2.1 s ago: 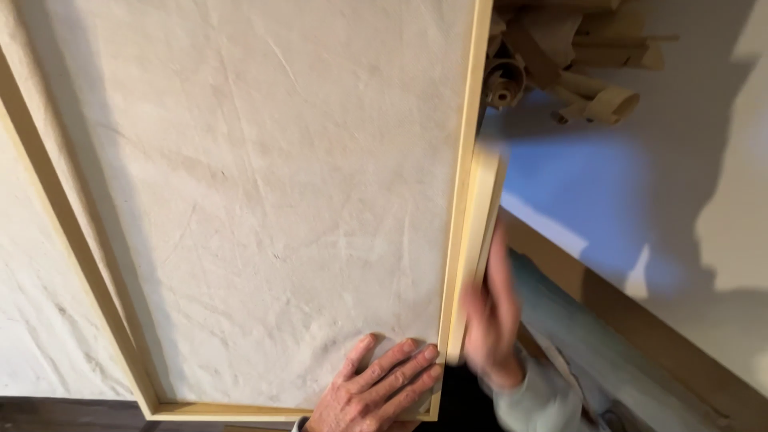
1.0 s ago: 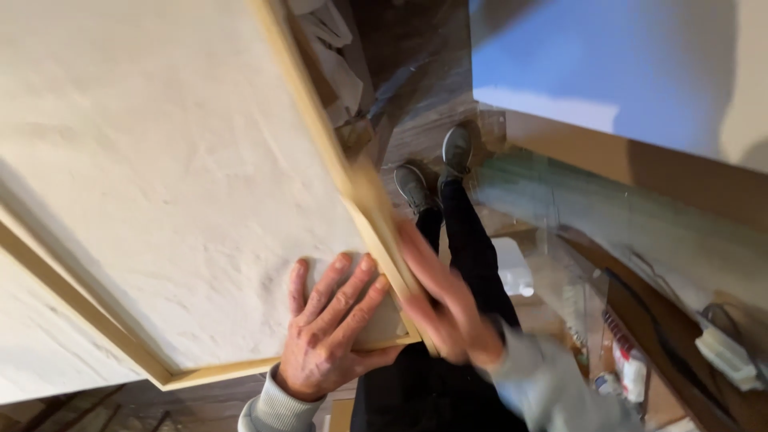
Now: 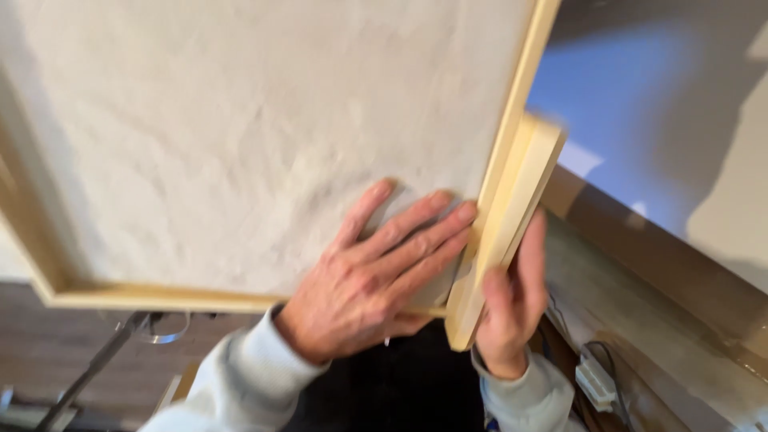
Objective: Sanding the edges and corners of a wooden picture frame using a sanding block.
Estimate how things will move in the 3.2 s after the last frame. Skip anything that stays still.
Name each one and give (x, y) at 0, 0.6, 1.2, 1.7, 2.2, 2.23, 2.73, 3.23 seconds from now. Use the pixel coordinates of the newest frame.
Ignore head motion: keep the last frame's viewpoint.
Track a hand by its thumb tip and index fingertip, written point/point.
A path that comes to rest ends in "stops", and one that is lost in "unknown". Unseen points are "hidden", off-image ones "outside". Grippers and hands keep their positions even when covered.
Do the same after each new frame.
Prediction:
light wooden picture frame: (252, 108) (247, 91) (243, 71) (263, 96) (253, 94) (257, 103) (251, 94) (230, 87)
long wooden sanding block: (506, 232) (485, 270) (494, 267) (534, 183) (550, 87) (558, 52) (536, 195) (489, 236)
left hand: (428, 323)/(467, 223) (425, 327)/(467, 227) (419, 318)/(464, 222) (426, 308)/(471, 219) (425, 329)/(473, 225) (424, 331)/(473, 225) (432, 319)/(469, 218) (418, 318)/(461, 223)
right hand: (492, 282)/(524, 226) (475, 283)/(517, 233) (497, 273)/(535, 211) (507, 239)/(563, 179) (528, 135)/(591, 63) (541, 99)/(610, 18) (513, 250)/(554, 193) (470, 269)/(500, 220)

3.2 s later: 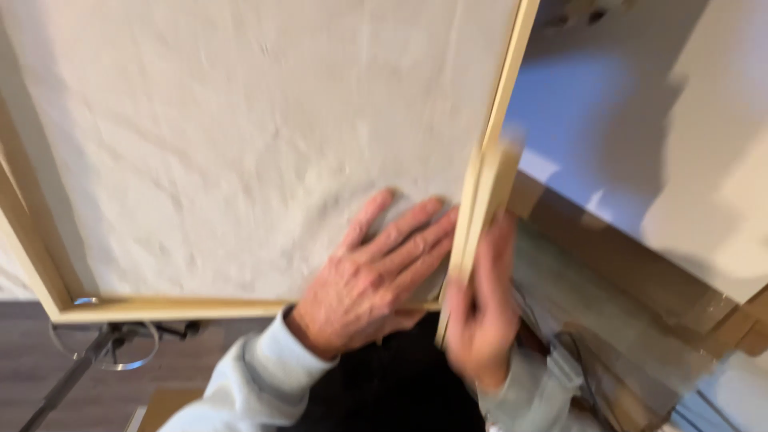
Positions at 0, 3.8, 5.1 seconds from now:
light wooden picture frame: (246, 114) (314, 56) (221, 92)
long wooden sanding block: (480, 240) outside (506, 304)
left hand: (419, 317)/(456, 230) (351, 300)/(312, 292) outside
right hand: (464, 270)/(489, 226) outside (546, 334)/(506, 228)

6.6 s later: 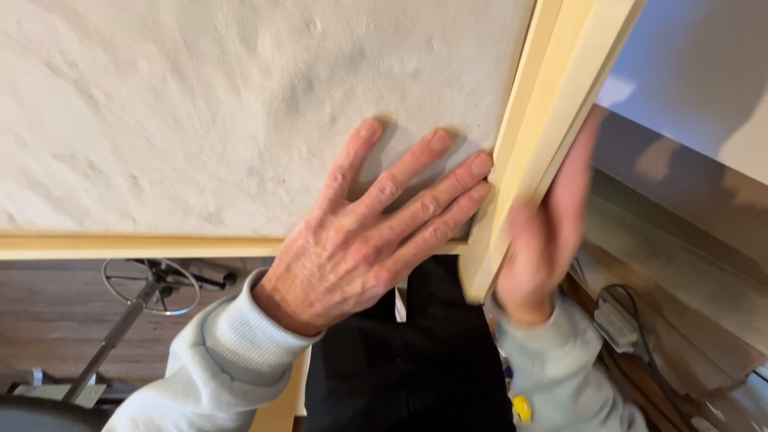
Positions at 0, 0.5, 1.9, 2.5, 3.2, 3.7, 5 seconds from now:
light wooden picture frame: (222, 72) (219, 65) (303, 62) (331, 68) (243, 48) (151, 0) outside
long wooden sanding block: (546, 132) (515, 232) (499, 90) (520, 83) (504, 198) (569, 58) outside
left hand: (438, 237)/(485, 184) (430, 236)/(486, 185) (425, 260)/(468, 196) (423, 254)/(453, 191) (423, 261)/(479, 191) (438, 259)/(505, 184) (454, 255)/(490, 192)
right hand: (526, 197)/(585, 122) (509, 256)/(548, 181) (486, 118)/(538, 38) (494, 192)/(546, 128) (500, 228)/(542, 157) (555, 120)/(607, 23) outside

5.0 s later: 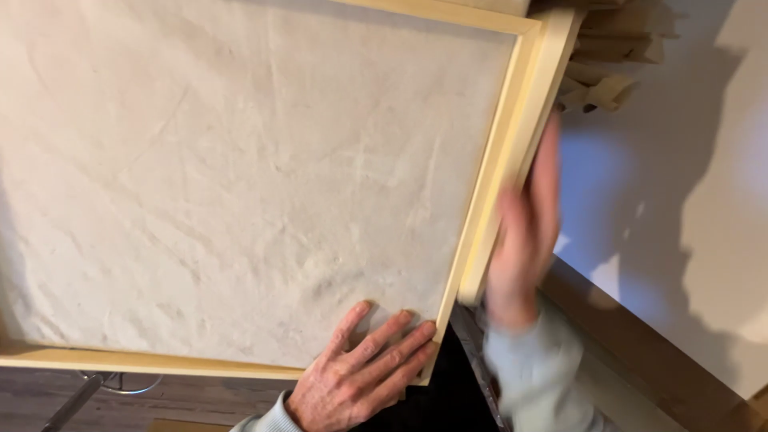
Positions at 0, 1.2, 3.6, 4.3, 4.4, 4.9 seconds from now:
light wooden picture frame: (240, 186) (231, 200) (214, 207) (220, 186) (221, 174) (223, 190)
long wooden sanding block: (520, 156) (502, 214) (535, 58) (464, 306) (478, 249) (448, 349)
left hand: (399, 387)/(426, 345) (408, 371)/(426, 345) (401, 352)/(422, 333) (394, 380)/(428, 337) stops
right hand: (511, 184)/(550, 127) (496, 211)/(533, 146) (504, 120)/(553, 42) (470, 296)/(499, 247) (477, 259)/(511, 217) (445, 340)/(474, 303)

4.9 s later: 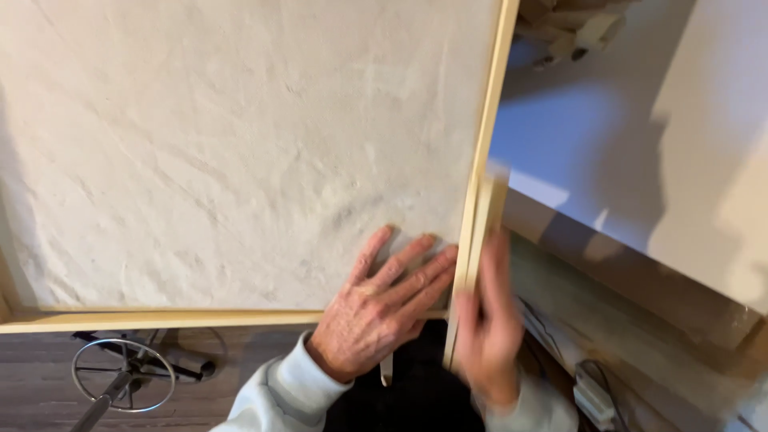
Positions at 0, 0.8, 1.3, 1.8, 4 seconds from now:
light wooden picture frame: (234, 138) (245, 171) (247, 187) (257, 172) (210, 151)
long wooden sanding block: (475, 270) (476, 156) (492, 163) (507, 169) (487, 259)
left hand: (418, 317)/(452, 266) (405, 318)/(445, 265) (403, 325)/(444, 268) (408, 307)/(446, 262) (382, 255)/(421, 252)
right hand: (470, 264)/(496, 219) (480, 159)/(501, 134) (491, 158)/(506, 118) (503, 217)/(536, 163) (495, 261)/(500, 238)

